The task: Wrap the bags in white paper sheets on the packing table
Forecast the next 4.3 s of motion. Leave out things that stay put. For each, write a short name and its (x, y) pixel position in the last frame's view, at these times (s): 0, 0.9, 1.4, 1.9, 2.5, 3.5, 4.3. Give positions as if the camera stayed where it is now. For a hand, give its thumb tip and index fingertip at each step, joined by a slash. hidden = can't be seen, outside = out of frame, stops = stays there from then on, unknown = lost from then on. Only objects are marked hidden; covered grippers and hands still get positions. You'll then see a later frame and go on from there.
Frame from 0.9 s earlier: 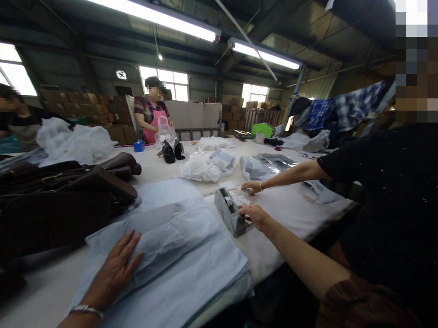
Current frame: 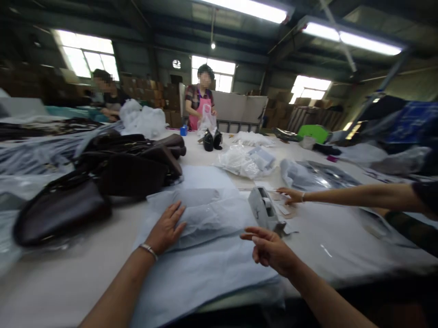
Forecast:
bag wrapped in white paper: (198, 217) (182, 220) (184, 218) (184, 216) (193, 219) (192, 215) (222, 196)
left hand: (184, 224)/(184, 209) (183, 227)/(184, 211) (183, 226)/(186, 215) (182, 227)/(185, 216) (181, 225)/(184, 215) (174, 207)/(170, 206) (202, 190)/(193, 180)
right hand: (253, 240)/(246, 231) (189, 227)/(187, 211) (194, 214)/(191, 198) (187, 221)/(184, 206) (206, 213)/(208, 197) (209, 203)/(208, 204) (249, 199)/(243, 187)

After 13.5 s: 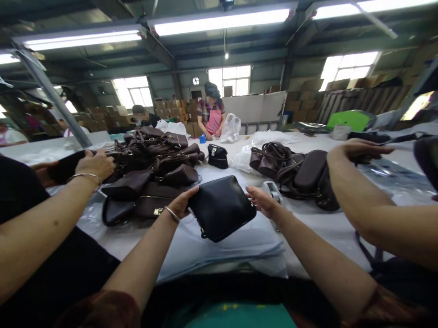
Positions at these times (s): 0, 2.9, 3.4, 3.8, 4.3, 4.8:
black leather pouch with tag: (222, 208) hidden (215, 200) stops
left hand: (200, 188)/(204, 191) (192, 203)/(205, 204) (200, 213)/(206, 215) (190, 208)/(193, 209) (183, 216)/(182, 215) (192, 218)/(174, 210)

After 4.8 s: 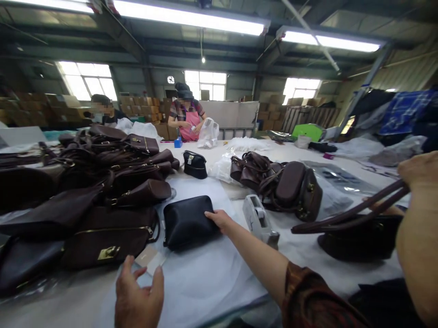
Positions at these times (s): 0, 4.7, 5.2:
right hand: (204, 213)/(206, 217) (239, 144)/(240, 147) unknown

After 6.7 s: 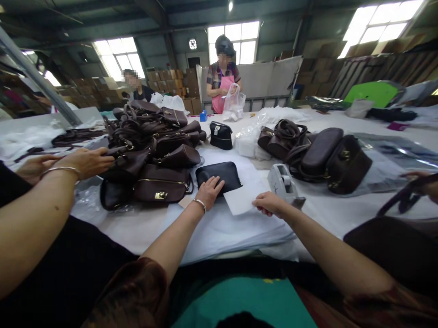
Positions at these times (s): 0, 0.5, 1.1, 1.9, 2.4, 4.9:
small white foam sheet: (241, 200) (230, 197) (223, 199) (227, 201) hidden hidden
left hand: (213, 191)/(223, 182) (211, 187)/(222, 173) (211, 193)/(223, 182) (209, 196)/(223, 186) (210, 202)/(222, 185) unknown
right hand: (253, 204)/(258, 208) (240, 203)/(243, 205) (230, 201)/(232, 204) (236, 206)/(238, 207) (214, 173)/(213, 167) (217, 175)/(213, 168)

